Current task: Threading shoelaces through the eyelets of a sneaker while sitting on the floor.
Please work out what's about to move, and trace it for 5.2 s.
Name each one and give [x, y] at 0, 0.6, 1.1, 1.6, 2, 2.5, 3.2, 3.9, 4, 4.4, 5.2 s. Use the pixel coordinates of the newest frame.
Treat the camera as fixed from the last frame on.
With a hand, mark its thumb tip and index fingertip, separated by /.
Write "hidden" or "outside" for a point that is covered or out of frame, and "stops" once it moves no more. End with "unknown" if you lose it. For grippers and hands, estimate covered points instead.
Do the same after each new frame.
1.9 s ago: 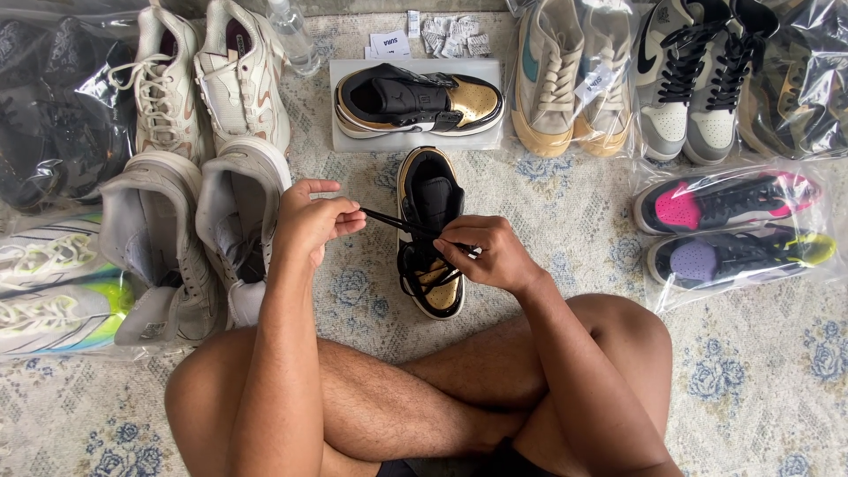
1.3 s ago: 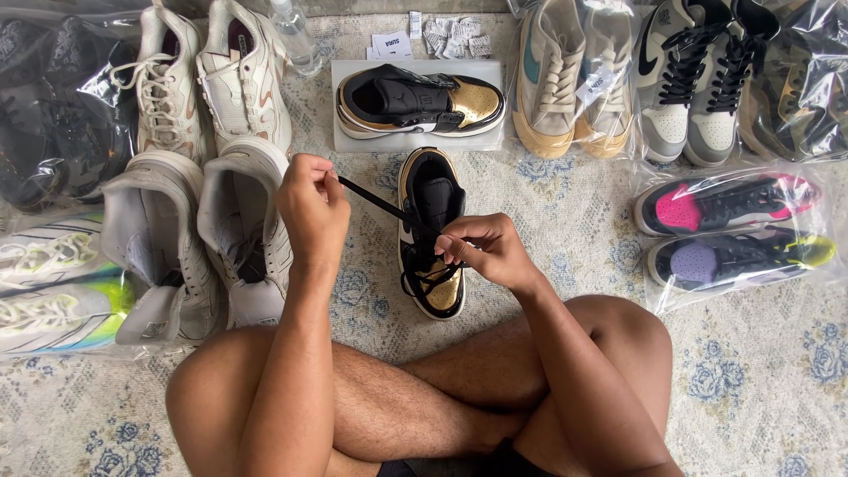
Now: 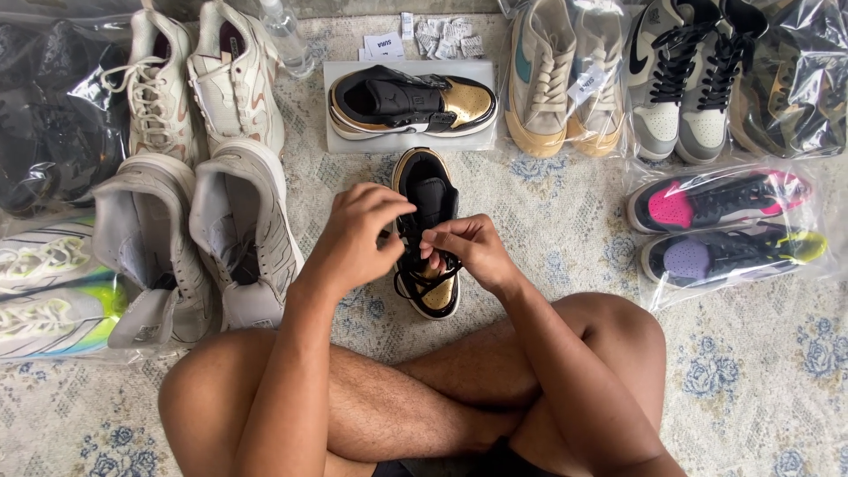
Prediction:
black shoelace: [416, 252] [422, 254] [417, 241] [411, 234] [407, 227] [411, 238] [425, 245] [418, 229] stops
left hand: [393, 233]/[412, 210] [414, 227]/[426, 214] [394, 200]/[396, 191] [363, 184]/[364, 179] [328, 184]/[332, 179] [385, 223]/[383, 170] [415, 213]/[426, 208] [398, 195]/[409, 188] [393, 193]/[403, 187] [399, 224]/[385, 168] [456, 290]/[402, 264]

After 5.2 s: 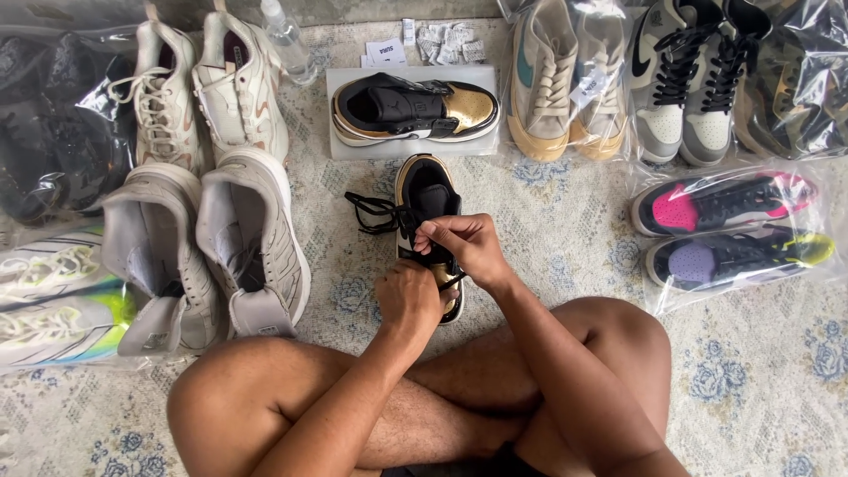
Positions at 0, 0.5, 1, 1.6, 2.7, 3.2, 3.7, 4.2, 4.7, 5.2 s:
black shoelace: [409, 231] [414, 232] [425, 233] [429, 235] [442, 236] [444, 236] [439, 231] [433, 213] [440, 210] [446, 212]
left hand: [456, 293]/[402, 268] [455, 294]/[403, 266] [456, 298]/[404, 267] [436, 298]/[407, 268] [428, 266]/[428, 267] [430, 275]/[424, 272] [414, 253]/[429, 224] [415, 257]/[430, 227] [474, 287]/[417, 256] [474, 292]/[413, 242]
right hand: [429, 226]/[421, 233] [431, 214]/[423, 220] [443, 197]/[432, 208] [458, 190]/[447, 198] [458, 189]/[446, 196] [446, 193]/[437, 198] [433, 176]/[423, 186] [447, 152]/[435, 166] [465, 162]/[452, 173] [446, 157]/[433, 167]

